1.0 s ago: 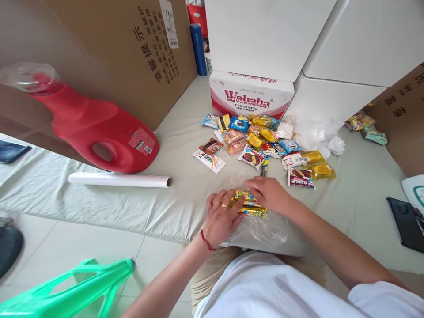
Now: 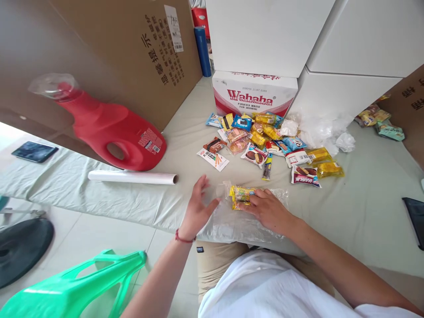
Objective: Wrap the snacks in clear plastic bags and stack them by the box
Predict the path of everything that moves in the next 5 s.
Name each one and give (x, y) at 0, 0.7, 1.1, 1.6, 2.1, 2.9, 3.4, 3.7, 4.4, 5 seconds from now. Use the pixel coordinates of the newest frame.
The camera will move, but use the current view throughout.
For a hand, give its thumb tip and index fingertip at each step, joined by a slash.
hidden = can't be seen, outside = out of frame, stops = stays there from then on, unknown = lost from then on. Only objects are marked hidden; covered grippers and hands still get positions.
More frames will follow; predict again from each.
bunch of yellow snack sticks: (244, 199) (245, 200) (251, 197) (250, 198) (245, 198) (241, 197) (240, 196) (245, 198) (255, 206) (256, 201)
clear plastic wrap sheet: (246, 216) (244, 218) (247, 217) (253, 213) (245, 199) (240, 196) (240, 196) (246, 198) (258, 207) (264, 202)
left hand: (218, 198)/(209, 179) (209, 205)/(223, 205) (242, 209)/(252, 207) (241, 210)/(250, 209) (230, 206)/(240, 206) (225, 183)/(221, 184) (228, 182)/(226, 186) (238, 185)/(243, 191) (251, 195)/(241, 197) (251, 198)/(240, 195)
right hand: (253, 209)/(237, 206) (253, 211)/(237, 208) (256, 217)/(243, 210) (263, 231)/(255, 227) (251, 189)/(250, 191) (249, 188)/(250, 194) (245, 200)/(236, 194) (246, 200)/(236, 196) (279, 201)/(273, 199) (282, 198)/(280, 198)

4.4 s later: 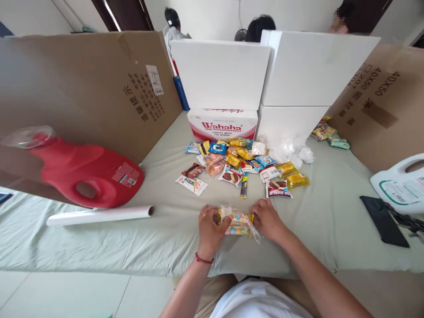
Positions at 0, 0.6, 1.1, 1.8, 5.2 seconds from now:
bunch of yellow snack sticks: (236, 223) (235, 218) (243, 214) (245, 209) (330, 135)
clear plastic wrap sheet: (238, 223) (242, 217) (246, 216) (245, 209) (330, 135)
clear plastic wrap sheet: (307, 155) (307, 155) (307, 155) (307, 155) (284, 151)
left hand: (230, 213)/(221, 216) (228, 215)/(219, 214) (240, 222)/(232, 217) (250, 243)/(253, 234) (199, 224)/(196, 220)
right hand: (259, 215)/(253, 214) (259, 210)/(258, 211) (250, 211)/(252, 215) (251, 207)/(248, 202) (292, 149)/(298, 155)

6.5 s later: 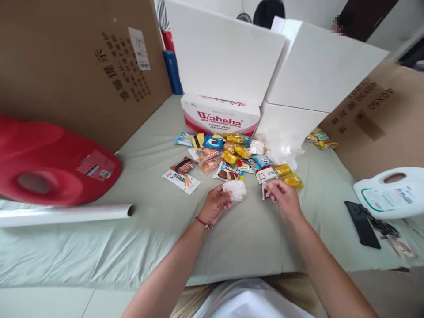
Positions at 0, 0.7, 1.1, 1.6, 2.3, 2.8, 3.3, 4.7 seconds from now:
clear plastic wrap sheet: (235, 190) (239, 187) (237, 188) (242, 205) (242, 189) (240, 191) (240, 195) (246, 197)
left hand: (234, 194)/(232, 190) (238, 196)/(234, 188) (228, 194)/(229, 190) (234, 197)/(231, 196) (223, 185)/(222, 191) (234, 193)/(226, 181) (228, 187)/(222, 199) (212, 187)/(225, 190)
right hand: (268, 183)/(265, 186) (245, 198)/(243, 199) (255, 194)/(257, 195) (249, 200)/(249, 200) (251, 191)/(253, 193) (251, 195)/(252, 195) (253, 197)/(254, 198) (271, 192)/(271, 191)

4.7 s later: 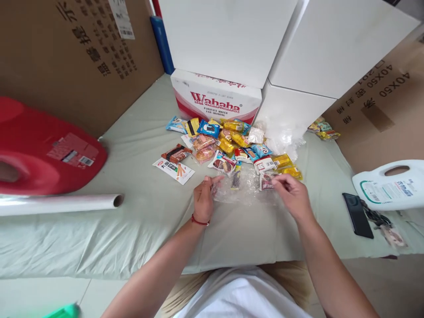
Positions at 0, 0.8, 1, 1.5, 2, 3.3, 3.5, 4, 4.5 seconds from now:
clear plastic wrap sheet: (244, 187) (232, 184) (226, 194) (228, 202) (240, 210) (230, 227) (236, 228) (241, 223) (238, 222)
left hand: (207, 175)/(222, 180) (210, 173)/(211, 174) (210, 175)/(209, 173) (199, 196)/(188, 178) (225, 192)/(224, 199) (196, 222)/(187, 214) (222, 246)/(231, 240) (216, 204)/(216, 189) (215, 197)/(214, 182)
right hand: (271, 182)/(270, 182) (248, 194)/(244, 196) (242, 222)/(238, 223) (241, 230)/(223, 210) (251, 233)/(231, 219) (242, 189)/(239, 190) (233, 188)/(230, 190) (254, 170)/(253, 174) (240, 172)/(242, 166)

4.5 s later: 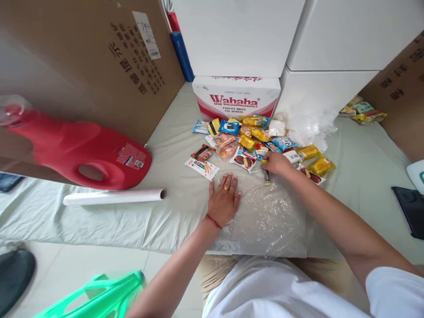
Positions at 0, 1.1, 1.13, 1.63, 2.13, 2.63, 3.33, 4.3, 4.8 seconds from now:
clear plastic wrap sheet: (264, 215) (259, 207) (261, 207) (258, 214) (261, 214) (258, 216) (253, 215) (262, 209) (263, 209)
blue snack packet: (229, 127) (239, 123) (241, 134) (250, 200) (255, 198) (255, 198) (255, 198) (248, 193) (244, 191)
brown snack packet: (203, 153) (203, 153) (203, 153) (203, 153) (202, 153) (246, 166) (248, 199) (259, 196) (257, 195)
small dark and yellow snack stick: (266, 172) hidden hidden (275, 140) stops
left hand: (240, 191)/(238, 177) (240, 182)/(240, 170) (239, 182)/(240, 170) (238, 180)/(239, 169) (237, 180)/(237, 169) (237, 179)/(238, 168) (231, 176)/(233, 170) (256, 209)/(259, 193) (255, 211)/(261, 204)
right hand: (263, 166)/(264, 161) (236, 137)/(234, 125) (238, 145)/(234, 131) (253, 206)/(245, 193) (220, 155)/(208, 151) (239, 178)/(232, 158) (250, 204)/(245, 180) (246, 174)/(245, 172) (244, 178)/(246, 171)

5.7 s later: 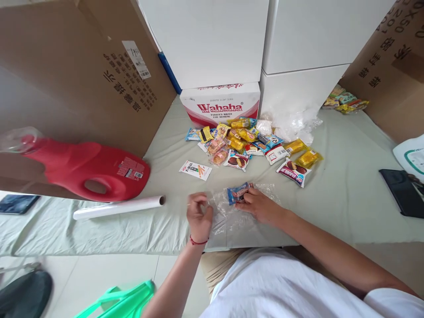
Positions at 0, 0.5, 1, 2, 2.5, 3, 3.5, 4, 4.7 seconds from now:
clear plastic wrap sheet: (238, 208) (232, 207) (238, 204) (221, 188) (222, 186) (227, 189) (246, 193) (242, 191) (258, 185)
blue snack packet: (234, 194) (233, 193) (238, 185) (228, 186) (228, 186) (228, 185) (229, 185) (234, 185) (258, 184)
brown snack packet: (242, 193) (242, 193) (244, 188) (236, 190) (235, 193) (236, 194) (238, 194) (238, 190) (261, 188)
left hand: (210, 204)/(212, 196) (196, 201)/(205, 202) (239, 197)/(245, 198) (206, 192)/(202, 181) (205, 190)/(211, 208) (223, 178)/(222, 177) (244, 197)/(249, 195) (240, 194)/(228, 183) (251, 193)/(244, 182)
right hand: (245, 207)/(234, 207) (242, 204)/(233, 203) (248, 227)/(242, 212) (240, 183)/(240, 185) (241, 185)/(239, 185) (241, 194)/(232, 183) (251, 182)/(251, 178) (251, 195)/(253, 199) (266, 187)/(265, 180)

